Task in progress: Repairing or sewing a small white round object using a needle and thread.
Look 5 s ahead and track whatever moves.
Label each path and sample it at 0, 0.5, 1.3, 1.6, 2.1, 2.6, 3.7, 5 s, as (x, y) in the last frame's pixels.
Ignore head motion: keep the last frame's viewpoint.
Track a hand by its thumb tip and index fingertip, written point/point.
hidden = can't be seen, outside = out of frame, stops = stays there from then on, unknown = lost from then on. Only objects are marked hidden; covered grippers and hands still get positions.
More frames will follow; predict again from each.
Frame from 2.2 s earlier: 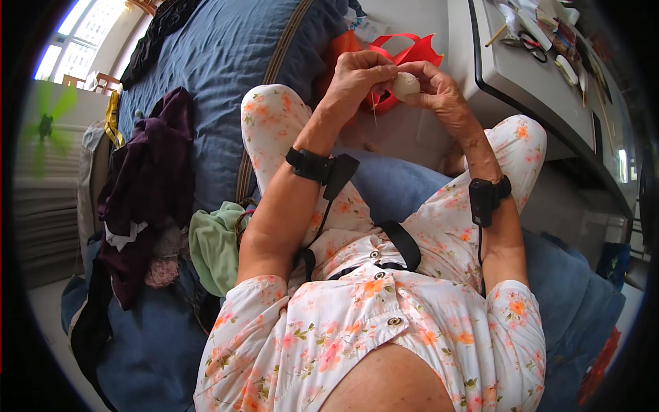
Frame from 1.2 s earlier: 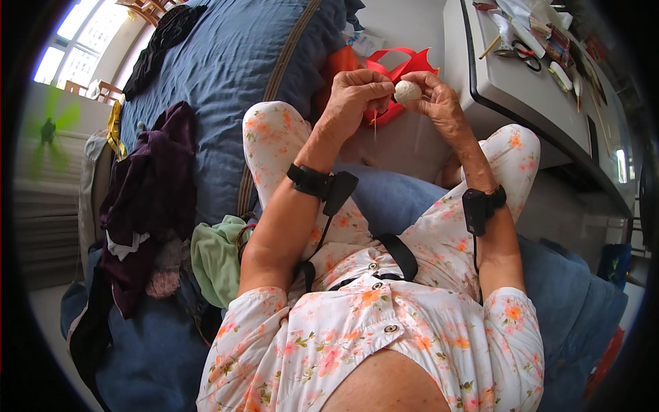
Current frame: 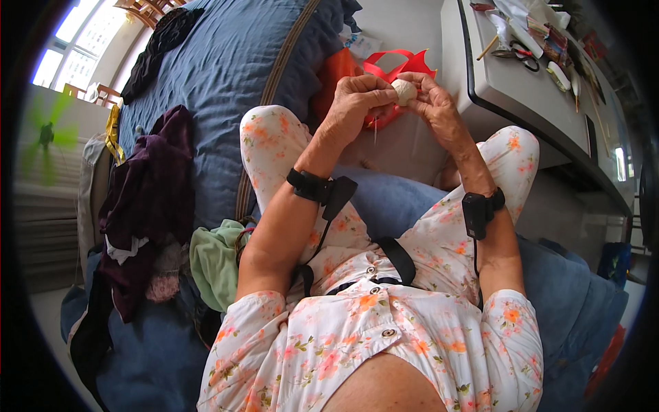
small ball of white thread: (405, 92) (398, 108) (413, 86) (398, 103) (410, 91) (410, 96) (411, 94) (398, 106)
left hand: (393, 94)/(395, 96) (388, 90)/(390, 91) (409, 109)/(408, 110) (379, 80)/(383, 82) (399, 104)/(399, 106) (406, 113)/(407, 118) (376, 81)/(377, 86) (390, 89)/(391, 91)
right hand: (405, 100)/(400, 78) (397, 118)/(394, 92) (409, 94)/(413, 77) (398, 115)/(392, 87) (429, 80)/(419, 73) (436, 81)/(409, 80) (429, 89)/(407, 79) (395, 118)/(390, 90)

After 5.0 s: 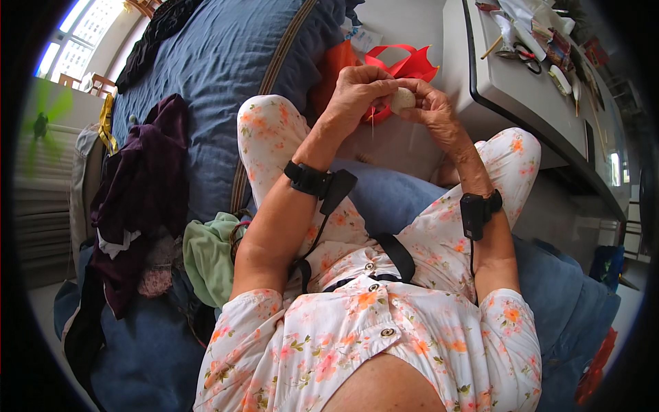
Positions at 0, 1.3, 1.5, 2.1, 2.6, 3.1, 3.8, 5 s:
small ball of white thread: (402, 100) (397, 103) (407, 93) (412, 88) (406, 101) (420, 81) (416, 86) (427, 78)
left hand: (394, 83)/(396, 85) (386, 75)/(389, 78) (392, 83)/(393, 85) (401, 92)/(403, 94) (395, 85)/(395, 85) (415, 110)/(413, 112) (398, 90)/(398, 94) (415, 113)/(415, 115)
right hand: (399, 112)/(394, 83) (403, 111)/(393, 86) (422, 100)/(406, 79) (409, 97)/(408, 74) (419, 105)/(403, 86) (429, 80)/(421, 69) (433, 88)/(415, 74) (437, 78)/(427, 70)

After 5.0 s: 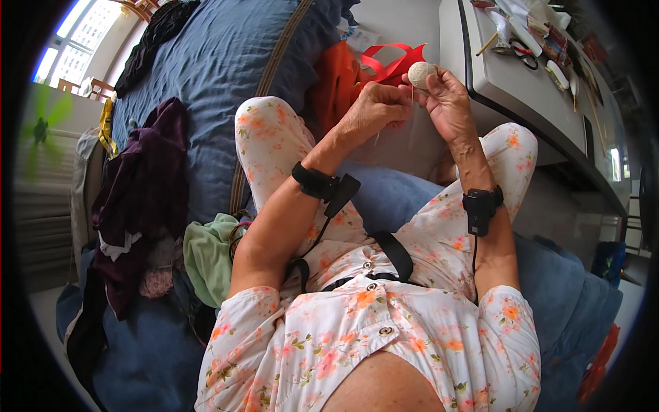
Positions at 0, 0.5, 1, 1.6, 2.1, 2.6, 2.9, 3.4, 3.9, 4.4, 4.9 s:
small ball of white thread: (422, 75) (398, 106) (424, 73) (402, 107) (432, 71) (401, 106) (419, 80) (405, 96) (415, 92) (459, 63) (469, 61)
left hand: (411, 111)/(411, 113) (378, 71)/(381, 76) (407, 103)/(406, 107) (392, 81)/(393, 84) (405, 99)/(404, 103) (387, 81)/(391, 83) (400, 95)/(401, 98) (391, 83)/(394, 86) (393, 86)/(394, 90) (388, 74)/(401, 95) (402, 98)/(400, 97)
right hand: (432, 75)/(422, 68) (405, 115)/(396, 90) (428, 77)/(423, 61) (408, 113)/(398, 89) (442, 71)/(432, 59) (409, 118)/(394, 90) (433, 84)/(416, 67) (401, 109)/(395, 81) (427, 99)/(407, 78) (482, 68)/(447, 51) (491, 66)/(461, 51)

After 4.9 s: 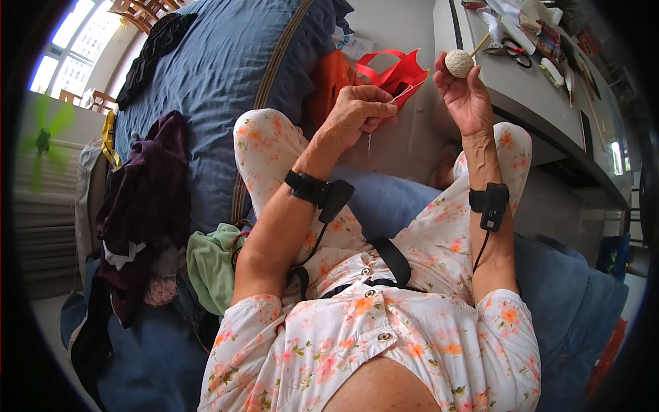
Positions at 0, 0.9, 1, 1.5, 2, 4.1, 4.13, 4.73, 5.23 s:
small ball of white thread: (459, 64) (457, 67) (456, 65) (454, 67) (447, 70) (425, 112) (426, 112) (433, 106) (439, 106)
left hand: (394, 106)/(392, 104) (375, 85)/(379, 91) (375, 83)/(379, 91) (393, 97)/(396, 96) (388, 94)/(392, 90) (385, 88)/(391, 92) (384, 87)/(391, 93) (377, 85)/(391, 93) (375, 92)/(379, 90)
right hand: (480, 68)/(451, 55) (480, 69)/(452, 58) (480, 69)/(451, 58) (476, 68)/(449, 59) (468, 71)/(439, 60) (421, 96)/(409, 95) (422, 96)/(410, 95) (436, 88)/(409, 74) (445, 88)/(412, 63)

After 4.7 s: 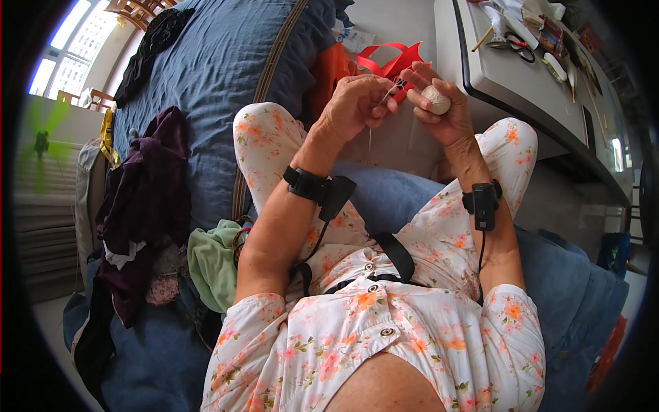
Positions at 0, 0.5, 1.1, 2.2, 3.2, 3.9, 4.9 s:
small ball of white thread: (437, 100) (443, 100) (444, 106) (443, 129) (506, 110) (532, 104) (480, 98)
left hand: (380, 78)/(394, 86) (378, 85)/(382, 83) (378, 82)/(382, 83) (358, 72)/(361, 75) (350, 70)/(351, 73) (350, 73)/(350, 74) (376, 80)/(364, 65)
right hand: (440, 81)/(412, 67) (449, 82)/(415, 55) (450, 87)/(413, 57) (432, 127)/(406, 101) (515, 95)/(501, 94) (543, 92)/(535, 90) (484, 78)/(472, 83)

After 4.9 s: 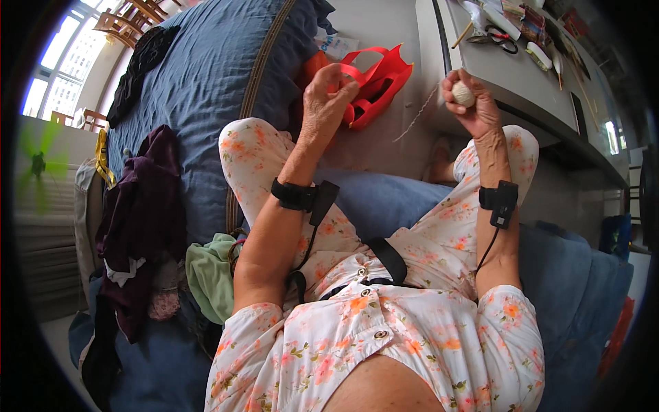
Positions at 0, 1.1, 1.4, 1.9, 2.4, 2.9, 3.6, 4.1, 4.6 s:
small ball of white thread: (463, 94) (427, 74) (429, 68) (408, 88) (380, 115) (393, 82) (379, 105) (389, 84) (381, 102)
left hand: (356, 86)/(344, 71) (384, 117)/(386, 120) (392, 132)/(393, 135) (378, 111)/(383, 116) (348, 79)/(351, 82) (380, 100)/(382, 102) (357, 84)/(359, 88) (381, 102)/(383, 105) (360, 84)/(362, 90)
right hand: (466, 73)/(454, 79) (446, 63)/(419, 57) (442, 63)/(425, 56) (402, 90)/(406, 74) (385, 126)/(373, 98) (406, 82)/(392, 71) (381, 115)/(373, 89) (399, 86)/(386, 75) (381, 110)/(373, 85)

